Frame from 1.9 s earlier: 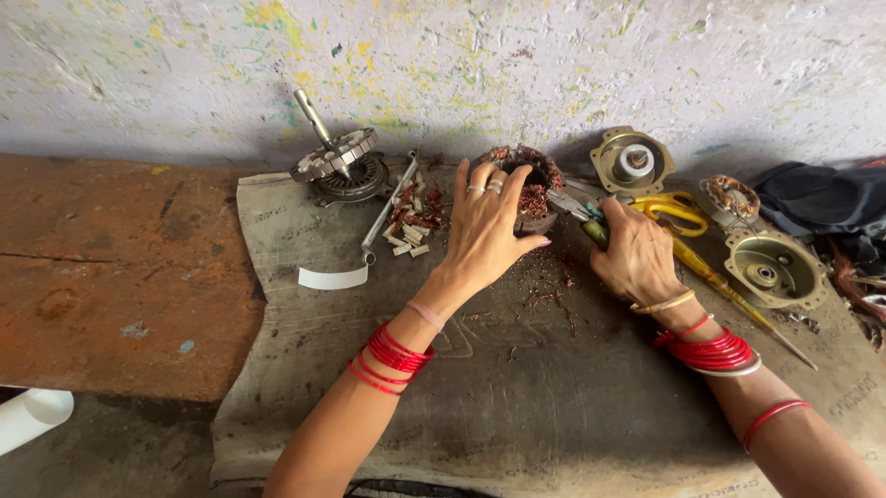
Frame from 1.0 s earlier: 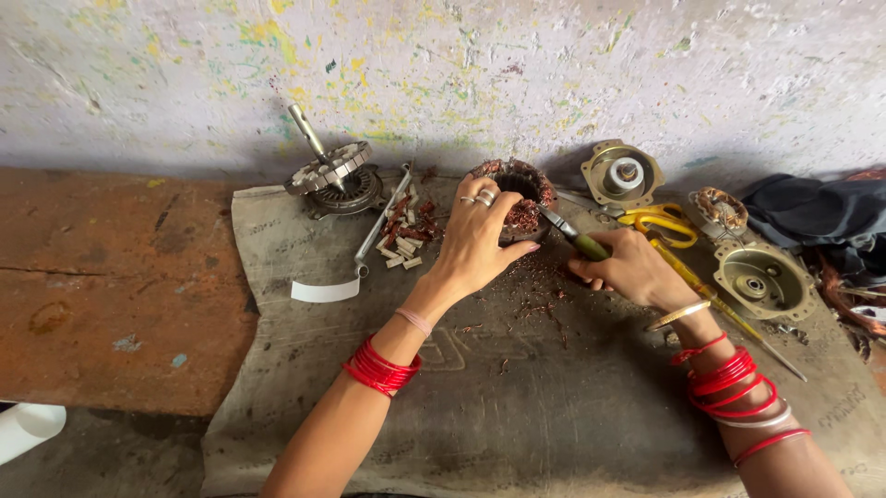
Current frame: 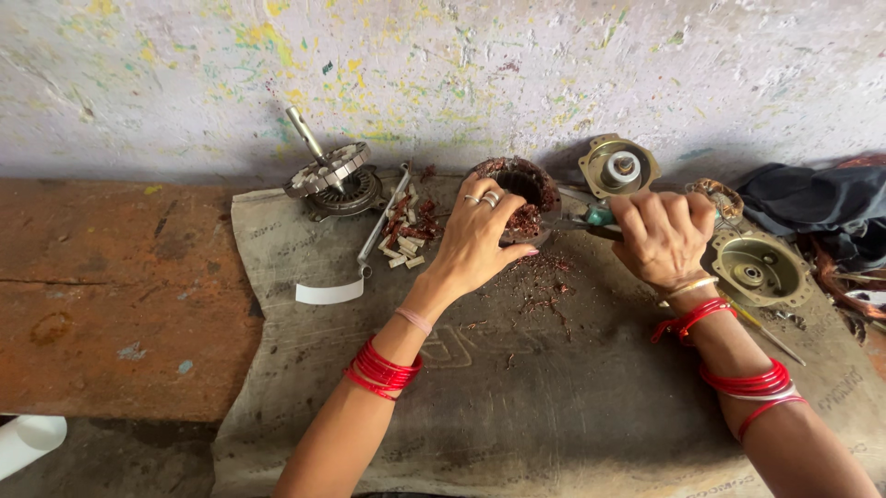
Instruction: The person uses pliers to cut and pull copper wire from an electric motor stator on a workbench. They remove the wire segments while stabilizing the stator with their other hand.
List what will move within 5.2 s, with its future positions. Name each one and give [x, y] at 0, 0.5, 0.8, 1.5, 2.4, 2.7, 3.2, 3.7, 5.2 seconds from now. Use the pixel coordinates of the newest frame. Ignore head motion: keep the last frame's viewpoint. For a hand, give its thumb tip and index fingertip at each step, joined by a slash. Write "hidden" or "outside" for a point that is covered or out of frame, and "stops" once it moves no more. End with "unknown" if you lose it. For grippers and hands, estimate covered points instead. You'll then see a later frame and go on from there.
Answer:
round motor stator with copper windings: [514, 199] [522, 199] [513, 204] [507, 213] [510, 212] [505, 214] [495, 211] [494, 211] [470, 210]
green-handled pliers: [599, 223] [661, 201] [624, 209] [618, 206] [602, 214] [599, 216] [595, 217] [589, 218] [613, 213]
left hand: [536, 251]/[524, 201] [554, 239]/[536, 175] [559, 237]/[528, 203] [519, 257]/[514, 221] [546, 254]/[522, 221] [532, 261]/[518, 231] [506, 232]/[494, 175] [516, 228]/[486, 170] [475, 166]/[456, 161]
right hand: [626, 223]/[617, 201] [665, 210]/[679, 185] [621, 222]/[633, 190] [598, 213]/[587, 219] [584, 226]/[581, 224] [582, 222]/[578, 221] [613, 235]/[610, 183] [619, 248]/[608, 175] [600, 223]/[617, 184]

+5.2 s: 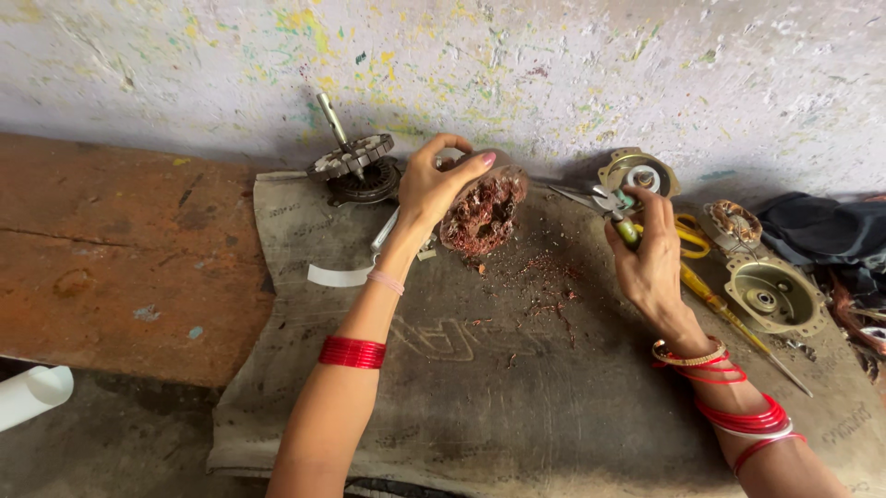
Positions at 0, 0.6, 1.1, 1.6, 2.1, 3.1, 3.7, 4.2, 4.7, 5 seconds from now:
green-handled pliers: [624, 217] [602, 227] [601, 222] [596, 226] [591, 225] [584, 181] [571, 172] [570, 179] [579, 222] [595, 215]
left hand: [491, 161]/[473, 156] [520, 152]/[495, 151] [507, 178]/[512, 167] [519, 180]/[513, 163] [509, 190]/[510, 162] [510, 177]/[502, 161] [504, 170]/[502, 163] [513, 172]/[505, 162] [505, 174]/[501, 167] [503, 174]/[500, 163]
right hand: [611, 227]/[629, 189] [602, 241]/[612, 190] [612, 244]/[621, 181] [613, 241]/[610, 179] [618, 238]/[616, 174] [609, 175]/[586, 146] [586, 150]/[567, 129] [586, 162]/[595, 148] [574, 235]/[587, 215] [593, 216]/[595, 195]

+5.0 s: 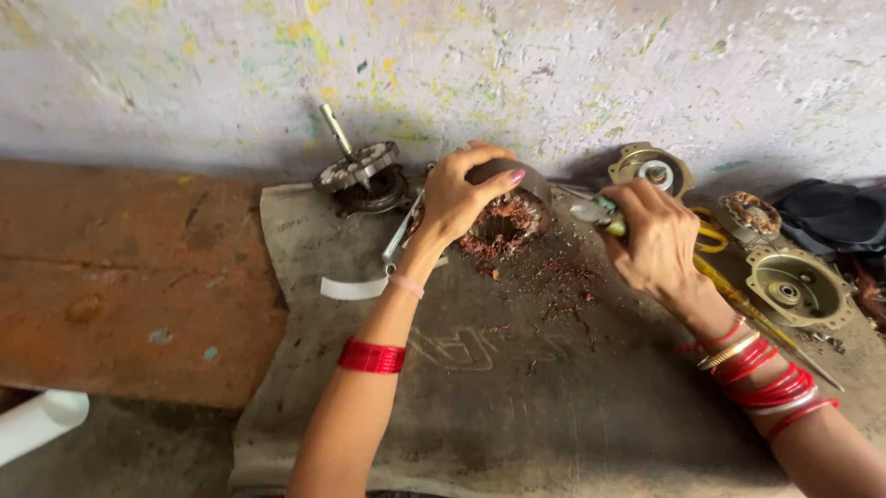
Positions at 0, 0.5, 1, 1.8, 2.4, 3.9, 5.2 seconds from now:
green-handled pliers: [612, 216] [584, 247] [577, 252] [564, 250] [556, 253] [562, 257] [589, 205]
left hand: [516, 179]/[511, 167] [508, 183]/[504, 166] [499, 178]/[499, 163] [495, 179]/[497, 163] [500, 182]/[497, 171] [526, 213]/[525, 173] [539, 165]/[503, 170]
right hand: [610, 217]/[611, 195] [580, 248]/[560, 252] [571, 261]/[578, 281] [556, 253]/[564, 260] [550, 288]/[555, 281] [562, 271]/[559, 246] [589, 202]/[613, 201]

